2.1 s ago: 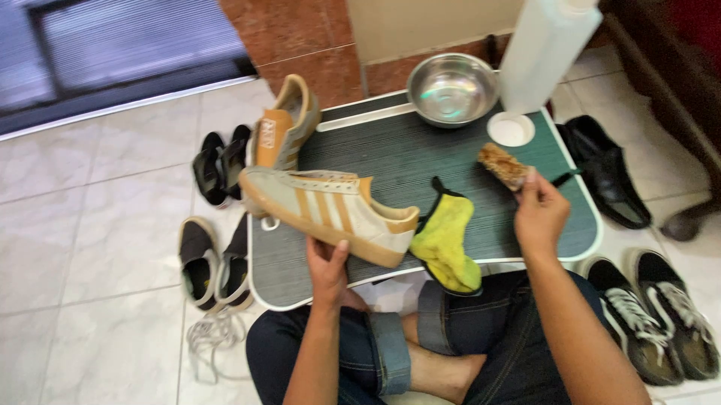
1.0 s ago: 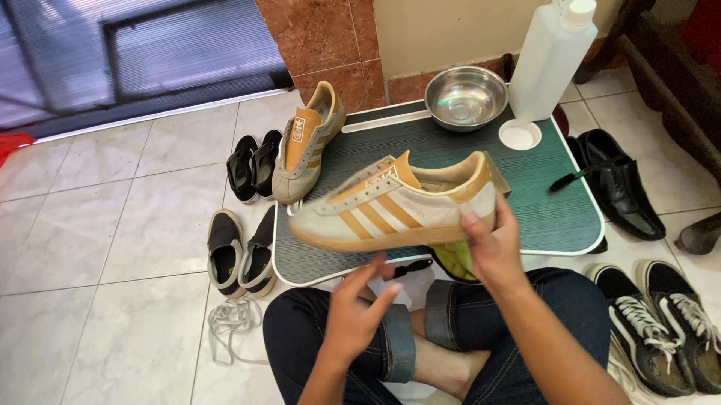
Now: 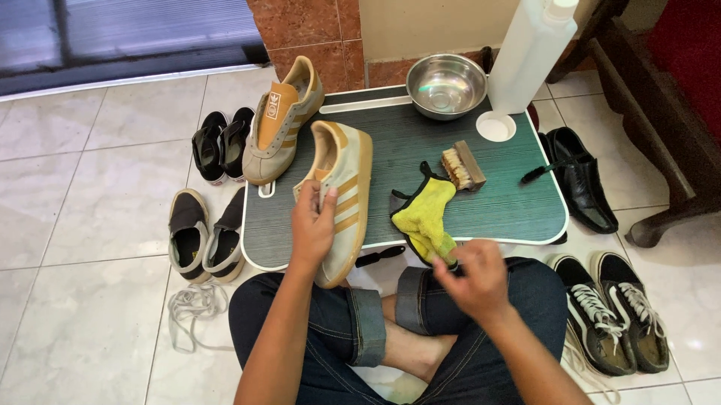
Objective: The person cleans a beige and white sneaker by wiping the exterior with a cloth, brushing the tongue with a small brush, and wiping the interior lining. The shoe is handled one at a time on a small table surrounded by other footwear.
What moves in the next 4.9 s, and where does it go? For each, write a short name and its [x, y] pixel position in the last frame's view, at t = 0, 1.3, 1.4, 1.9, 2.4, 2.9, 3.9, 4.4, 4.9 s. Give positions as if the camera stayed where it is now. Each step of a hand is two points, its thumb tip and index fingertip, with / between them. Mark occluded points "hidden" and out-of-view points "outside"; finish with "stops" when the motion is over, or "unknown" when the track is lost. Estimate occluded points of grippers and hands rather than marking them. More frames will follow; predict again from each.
beige and white striped sneaker: [339, 202] [341, 199] [343, 199] [350, 203] [346, 203] [357, 198] [351, 192] [351, 202] [353, 196]
yellow and gray cloth: [427, 219] [434, 235] [424, 234] [416, 156] [393, 173] [390, 222] [383, 230] [425, 218] [378, 245]
left hand: [329, 190]/[328, 195] [331, 178]/[331, 184] [333, 179]/[332, 185] [351, 189]/[352, 189] [345, 180]/[361, 176] [357, 188]/[370, 183] [338, 183]/[349, 177] stops
right hand: [435, 262]/[451, 254] [478, 227]/[452, 218] [438, 251]/[425, 244] [377, 155]/[366, 161] [359, 195]/[354, 173] [375, 270]/[357, 261] [350, 281]/[337, 261] [458, 219]/[445, 203] [339, 303]/[332, 272]

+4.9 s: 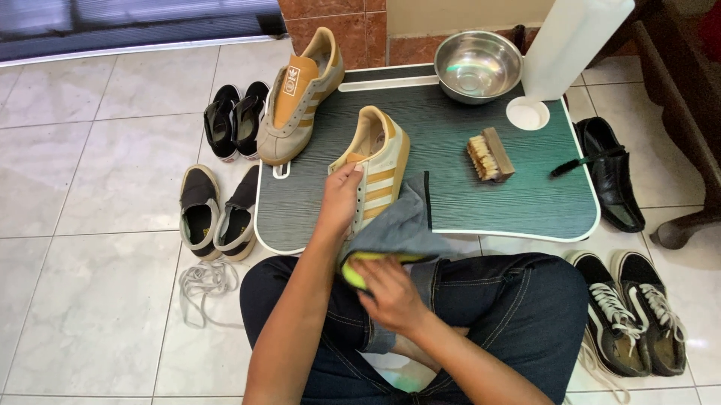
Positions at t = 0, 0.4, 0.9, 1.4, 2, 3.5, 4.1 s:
beige and white striped sneaker: [373, 182] [368, 188] [373, 175] [370, 190] [360, 195] [369, 191] [376, 174]
yellow and gray cloth: [394, 234] [431, 215] [400, 227] [433, 213] [408, 189] [424, 185] [402, 221]
left hand: [358, 166]/[371, 161] [355, 164]/[368, 157] [363, 171]/[376, 165] [358, 168]/[371, 162] [357, 165]/[370, 160] [364, 162]/[379, 167] [367, 165]/[381, 172]
right hand: [354, 291]/[349, 261] [460, 217]/[449, 207] [358, 273]/[351, 250] [474, 195]/[451, 179] [372, 201]/[358, 179] [409, 160]/[399, 147] [369, 268]/[353, 251]

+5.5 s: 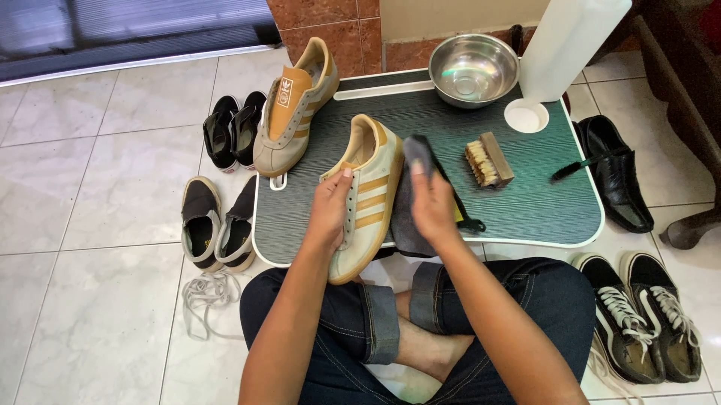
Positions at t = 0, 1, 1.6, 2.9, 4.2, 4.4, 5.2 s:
yellow and gray cloth: [419, 197] [421, 184] [410, 216] [468, 223] [427, 211] [425, 208] [444, 211]
left hand: [349, 167]/[365, 169] [352, 171]/[369, 175] [353, 172]/[367, 182] [361, 189]/[363, 167] [363, 162]/[359, 151] [361, 165]/[359, 157] [365, 171]/[362, 162]
right hand: [417, 164]/[405, 185] [424, 131]/[413, 140] [377, 246]/[367, 223] [522, 215]/[508, 188] [420, 208]/[421, 183] [420, 208]/[420, 182] [363, 282]/[364, 241]

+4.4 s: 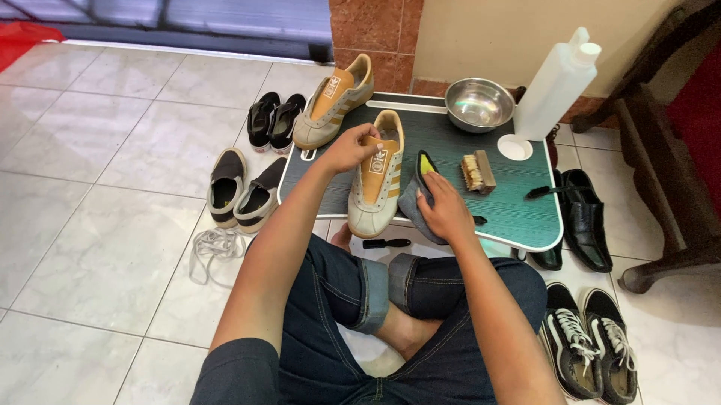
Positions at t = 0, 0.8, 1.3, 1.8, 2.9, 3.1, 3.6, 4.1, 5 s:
yellow and gray cloth: [422, 197] [437, 202] stops
small black brush: [548, 191] [548, 191] [548, 191] [548, 191] [548, 191] [552, 192] [544, 186] [486, 119] [488, 114]
left hand: [380, 147]/[380, 143] [383, 150]/[382, 144] [388, 151]/[390, 147] [392, 164]/[388, 156] [374, 142]/[376, 135] [370, 146]/[374, 137] [368, 147]/[371, 142] [360, 160]/[363, 153] [362, 158]/[365, 152]
right hand: [418, 193]/[423, 174] [363, 233]/[371, 201] [366, 240]/[367, 214] [368, 237]/[367, 213] [498, 189]/[500, 172] [567, 197]/[569, 173] [553, 194]/[560, 187] [513, 109]/[511, 123] [515, 115]/[510, 114]

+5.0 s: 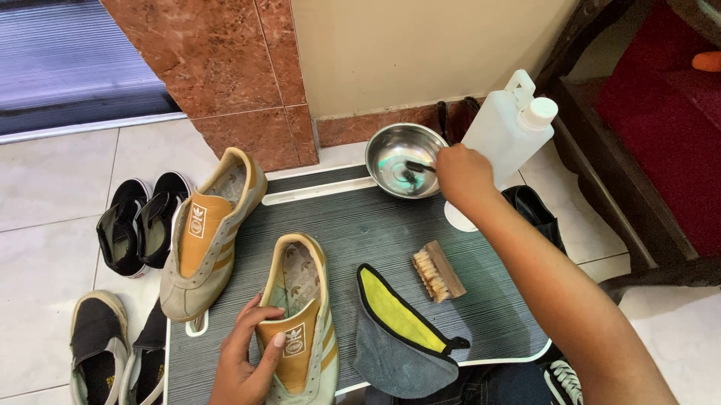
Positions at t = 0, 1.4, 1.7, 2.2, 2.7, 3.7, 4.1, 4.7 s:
beige and white striped sneaker: [299, 332] [295, 336] [292, 349] [292, 349] [293, 350] [296, 342] stops
small black brush: [420, 168] [371, 253] [338, 329] [308, 327] [317, 365] [319, 356] [311, 370] [316, 344]
left hand: [280, 334]/[281, 313] [284, 306]/[291, 301] [288, 322]/[294, 312] [277, 315]/[285, 317] [275, 316]/[288, 320] [262, 307]/[280, 312] stops
right hand: [455, 170]/[447, 166] [393, 256]/[386, 255] [360, 334]/[356, 326] [317, 314]/[339, 307] [316, 351]/[331, 339] [320, 335]/[340, 322] [310, 352]/[328, 337] [317, 317]/[334, 307]

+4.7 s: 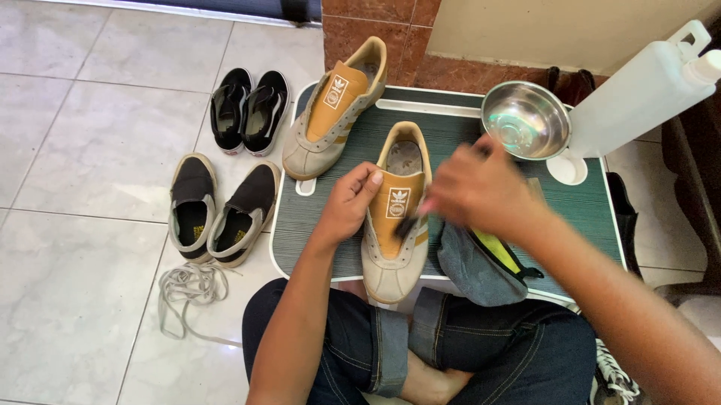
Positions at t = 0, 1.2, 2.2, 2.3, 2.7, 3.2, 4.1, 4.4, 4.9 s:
small black brush: [410, 223] [410, 225] [402, 233] [402, 231] [402, 222] [403, 223] [410, 222] [405, 233] [405, 209]
left hand: [378, 173]/[387, 182] [382, 176]/[391, 186] [396, 179]/[403, 177] [399, 180]/[407, 174] [402, 182]/[409, 184] [402, 183]/[409, 184] [401, 184]/[409, 181] [402, 184]/[410, 180] [390, 178]/[403, 178]
right hand: [424, 196]/[440, 191] [420, 201]/[442, 195] [411, 214]/[429, 200] [411, 210]/[424, 199] [400, 199]/[417, 182] [399, 205]/[413, 188] [401, 203]/[413, 185] [395, 219]/[410, 198] [402, 187]/[426, 165]

